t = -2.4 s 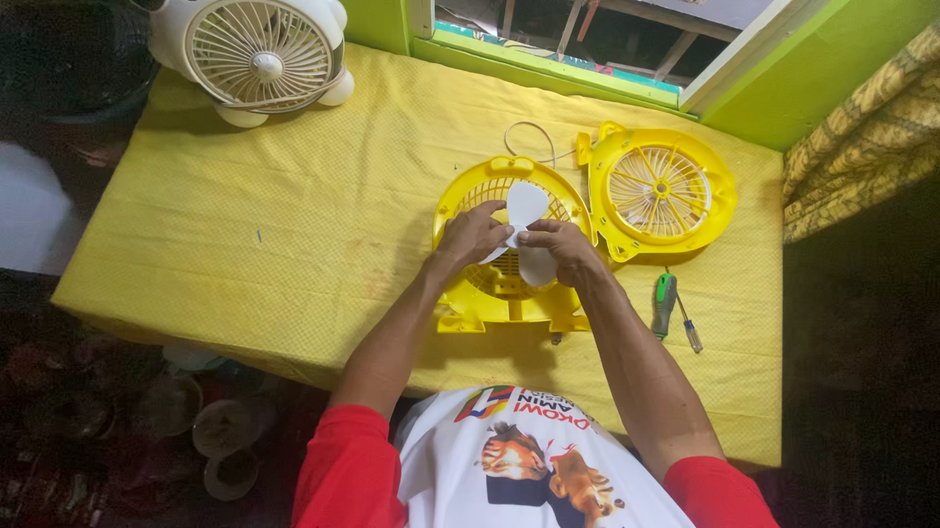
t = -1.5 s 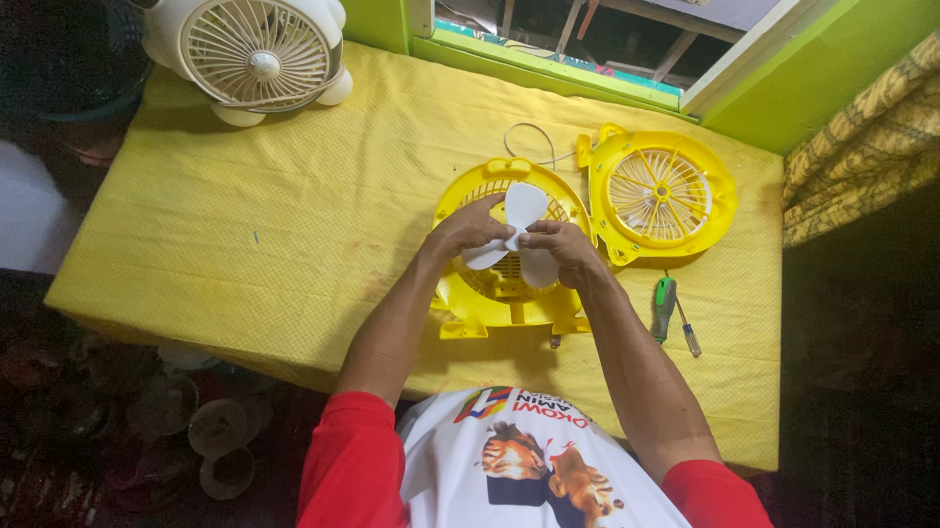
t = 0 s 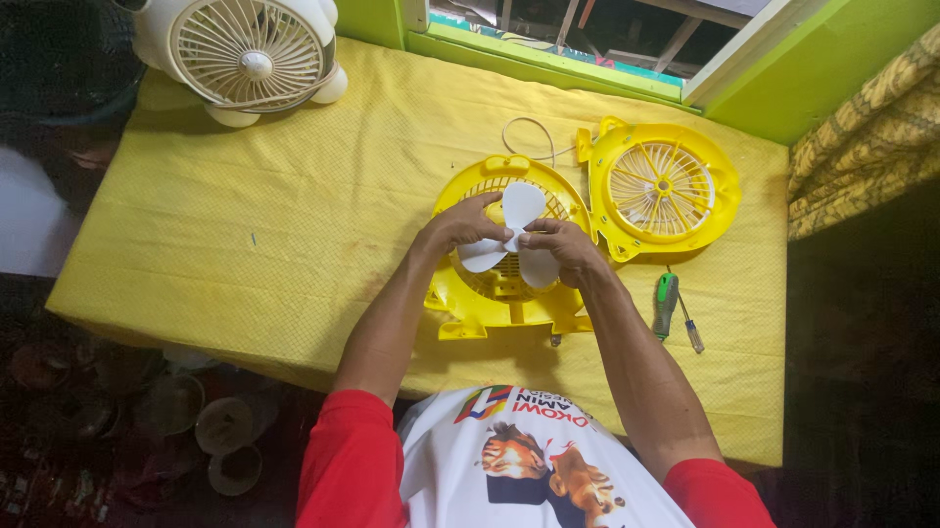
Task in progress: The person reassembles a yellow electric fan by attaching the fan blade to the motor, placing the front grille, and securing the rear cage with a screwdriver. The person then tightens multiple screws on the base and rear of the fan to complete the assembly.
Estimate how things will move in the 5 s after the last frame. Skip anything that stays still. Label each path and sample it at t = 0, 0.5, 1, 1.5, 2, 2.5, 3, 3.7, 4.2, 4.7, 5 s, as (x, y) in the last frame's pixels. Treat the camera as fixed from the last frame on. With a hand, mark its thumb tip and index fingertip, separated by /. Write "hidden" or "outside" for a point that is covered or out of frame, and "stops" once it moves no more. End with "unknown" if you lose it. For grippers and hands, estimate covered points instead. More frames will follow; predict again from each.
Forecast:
left hand: (508, 239)/(499, 196) (509, 241)/(501, 196) (508, 237)/(503, 197) (510, 213)/(498, 200) (498, 188)/(504, 200) (501, 240)/(485, 198) stops
right hand: (523, 238)/(520, 231) (525, 240)/(524, 233) (525, 235)/(523, 226) (554, 228)/(548, 221) (552, 230)/(545, 222) (535, 248)/(534, 235) (527, 240)/(528, 224) (521, 242)/(523, 229) (519, 244)/(522, 231) (520, 247)/(525, 229) (538, 264)/(534, 244)

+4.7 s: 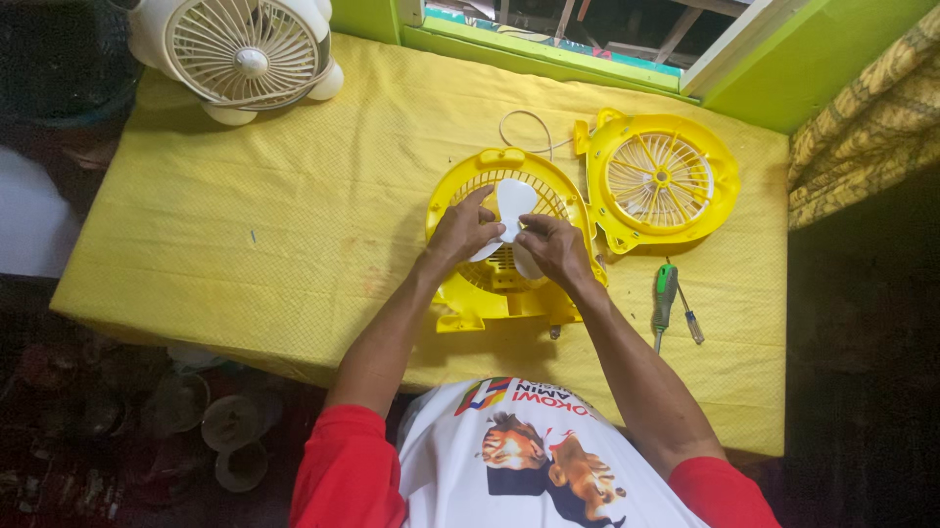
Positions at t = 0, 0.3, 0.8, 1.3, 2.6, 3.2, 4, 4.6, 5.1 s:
white three-blade fan propeller: (511, 229) (510, 231) (506, 227) (521, 224) (484, 226) (484, 226) (484, 226) hidden hidden
yellow and blue cartoon front grille: (660, 177) (660, 177) (660, 177) (660, 177) (658, 185) (662, 174) (667, 174) (556, 212) (536, 229)
left hand: (500, 230)/(489, 187) (496, 231)/(495, 197) (516, 266)/(508, 215) (565, 255)/(570, 222) (664, 243)/(689, 213) (665, 230)/(681, 207) (636, 236)/(647, 215) (486, 276)/(501, 255) (463, 272)/(465, 240)
right hand: (520, 237)/(525, 218) (538, 253)/(533, 233) (551, 268)/(553, 244) (628, 266)/(631, 248) (736, 240)/(739, 230) (750, 232)/(744, 222) (782, 230)/(776, 212) (668, 251)/(662, 230) (623, 254)/(624, 238)

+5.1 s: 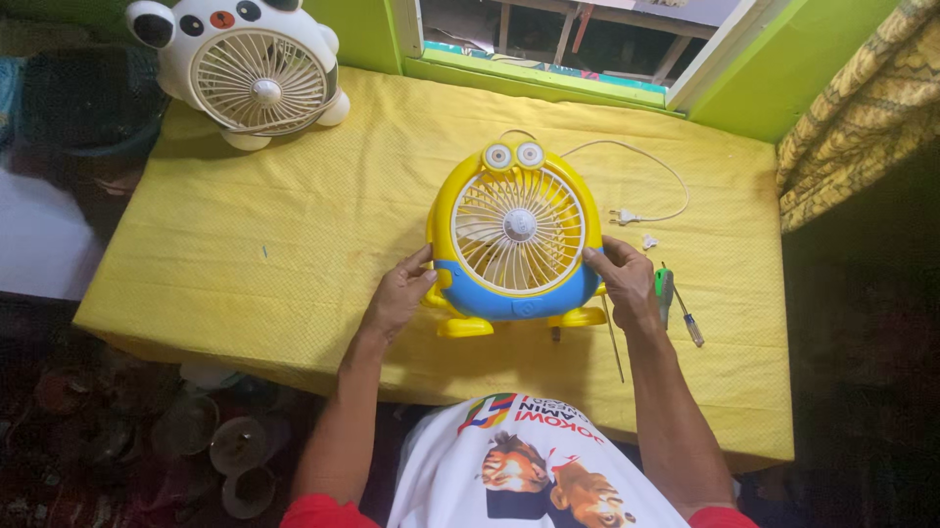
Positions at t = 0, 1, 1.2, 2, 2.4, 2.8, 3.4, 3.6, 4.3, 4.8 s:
yellow rear fan cage housing: (435, 235) (435, 235) (435, 235) (435, 235) (455, 236) (475, 236) (504, 238) stops
left hand: (437, 274)/(440, 244) (443, 259)/(427, 237) (443, 255)/(428, 235) (453, 268)/(418, 235) (454, 268)/(421, 238) (462, 271)/(419, 240) (446, 252)/(416, 233) (448, 235)/(443, 218) (449, 236)/(416, 217) (451, 236)/(426, 215)
right hand: (586, 252)/(591, 238) (572, 250)/(574, 239) (572, 248)/(578, 236) (572, 250)/(579, 235) (569, 250)/(577, 233) (571, 248)/(580, 232) (577, 239)/(587, 228) (572, 236)/(577, 227) (572, 232)/(576, 225) (569, 238)/(579, 233)

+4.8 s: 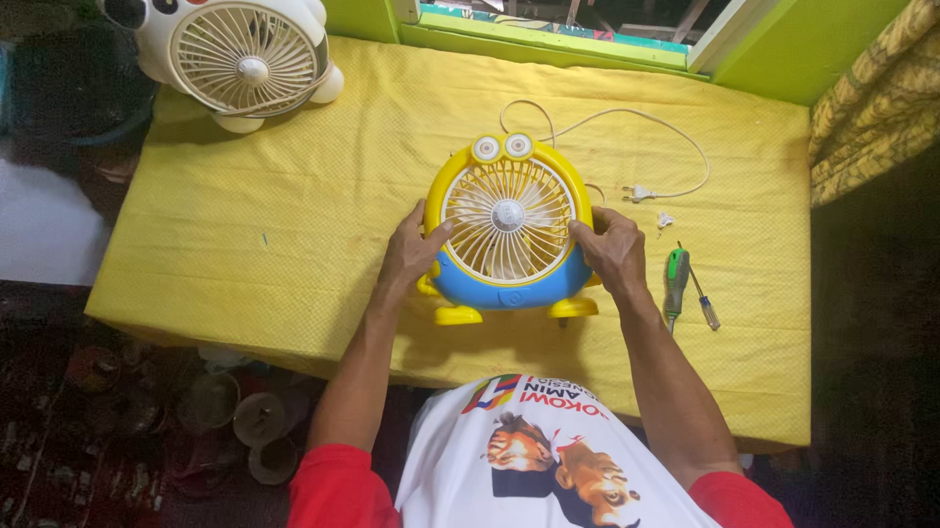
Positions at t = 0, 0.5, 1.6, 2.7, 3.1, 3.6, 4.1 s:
white three-blade fan propeller: hidden hidden hidden (514, 222) (516, 245) (502, 262) (495, 249)
yellow rear fan cage housing: (508, 224) (510, 227) (510, 204) (504, 199) (505, 221) (497, 241) (492, 230)
yellow and blue cartoon front grille: (508, 223) (510, 224) (510, 209) (503, 261) (502, 303) (496, 322) (491, 307)
left hand: (449, 224)/(422, 201) (455, 225)/(423, 196) (435, 212)/(434, 185) (425, 243)/(416, 212) (417, 239)/(420, 232) (426, 262)/(427, 238) (430, 252)/(421, 227)
right hand: (574, 224)/(584, 217) (575, 225)/(584, 216) (588, 222)/(592, 193) (574, 246)/(585, 221) (563, 263)/(582, 241) (568, 261)/(577, 239) (557, 250)/(567, 226)

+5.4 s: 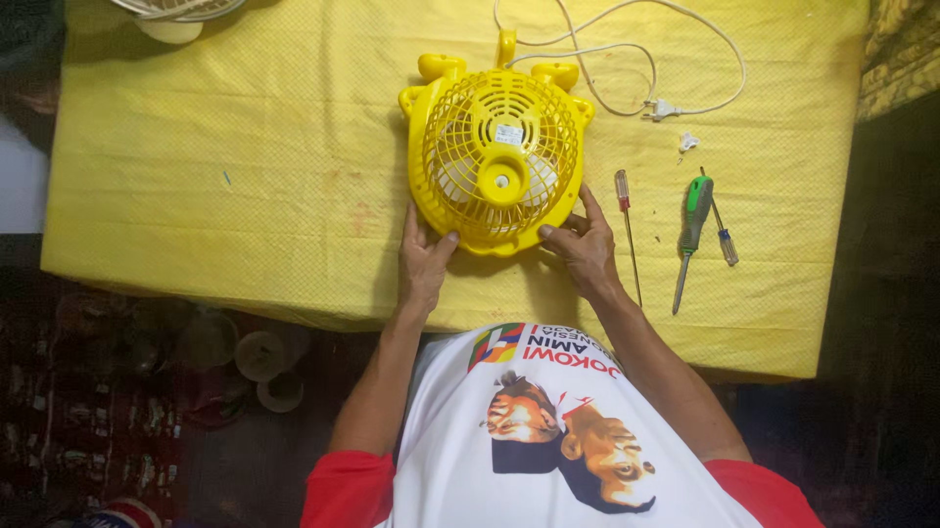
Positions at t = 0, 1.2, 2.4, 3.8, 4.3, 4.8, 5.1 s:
white three-blade fan propeller: (499, 180) (503, 174) (474, 183) (476, 175) stops
yellow rear fan cage housing: (498, 154) (504, 150) (483, 155) (476, 145) stops
yellow and blue cartoon front grille: (496, 249) (495, 242) (462, 244) (455, 234) stops
left hand: (457, 235)/(418, 196) (445, 199)/(425, 167) (416, 203)/(398, 170) (399, 182)/(374, 152) (601, 236)/(601, 226) (647, 240)/(654, 226) (619, 215)/(609, 209)
right hand: (547, 231)/(579, 184) (585, 193)/(584, 173) (603, 179)/(610, 162) (587, 233)/(599, 223) (695, 217)/(691, 213) (669, 232)/(672, 229) (668, 232)/(670, 232)

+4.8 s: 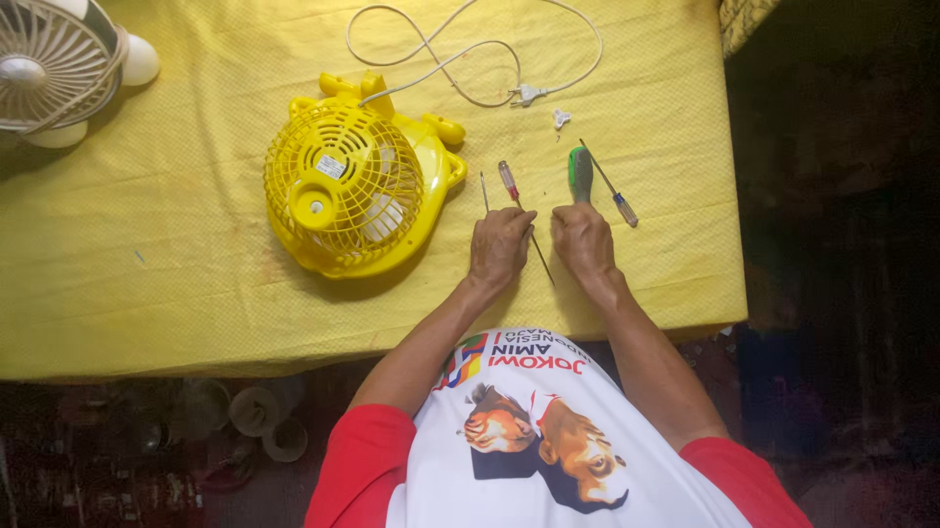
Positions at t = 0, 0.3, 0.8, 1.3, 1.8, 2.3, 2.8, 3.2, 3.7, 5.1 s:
white three-blade fan propeller: (367, 210) (367, 210) (379, 210) (359, 206) (339, 197) (348, 197) stops
yellow and blue cartoon front grille: (355, 271) (355, 271) (378, 267) (368, 259) (370, 266) (366, 268) (365, 269) (363, 268) stops
short screwdriver with clear red handle: (485, 195) (485, 195) (485, 195) (485, 195) (485, 195) (485, 195) (485, 195) (485, 195) (485, 195) (530, 211)
left hand: (530, 231)/(533, 216) (500, 214)/(498, 209) (437, 193)/(465, 191) (418, 217)/(448, 217) (411, 235)/(440, 231) (408, 239)/(447, 238) (409, 238)/(450, 236) (411, 238)/(449, 236) (409, 237)/(449, 237) (455, 255)/(453, 239)
right hand: (555, 217)/(558, 213) (557, 216)/(560, 216) (551, 213)/(550, 212) (525, 217)/(523, 213) (467, 228)/(465, 222) (444, 233)/(442, 224) (449, 230)/(451, 222) (439, 230)/(439, 227) (447, 230)/(444, 222) (548, 220)/(553, 215)

